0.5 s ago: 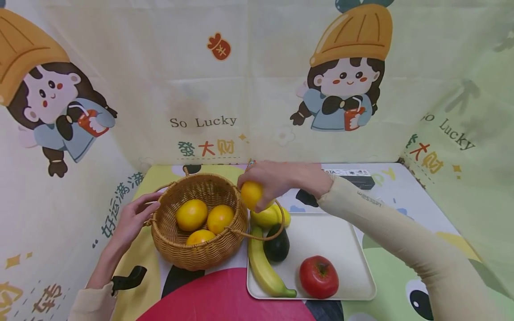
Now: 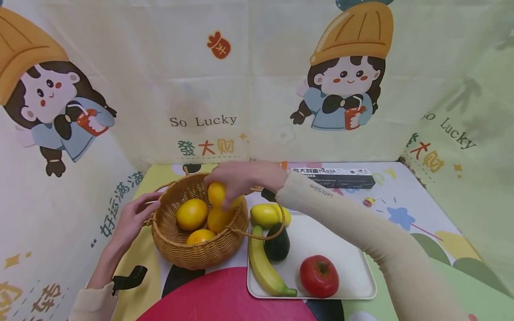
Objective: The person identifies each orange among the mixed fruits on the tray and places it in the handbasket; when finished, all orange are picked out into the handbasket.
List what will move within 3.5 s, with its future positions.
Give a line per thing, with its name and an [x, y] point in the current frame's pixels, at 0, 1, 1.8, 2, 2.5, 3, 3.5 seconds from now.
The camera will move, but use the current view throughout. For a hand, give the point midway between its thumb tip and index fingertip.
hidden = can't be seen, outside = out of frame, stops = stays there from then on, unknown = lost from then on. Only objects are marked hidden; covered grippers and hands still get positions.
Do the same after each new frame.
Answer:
orange: [218, 193] [204, 198] [202, 200] [203, 201] [204, 200] [206, 198] [207, 197]
right hand: [214, 202] [195, 203] [199, 203] [197, 203] [185, 208] [187, 210] [202, 203]

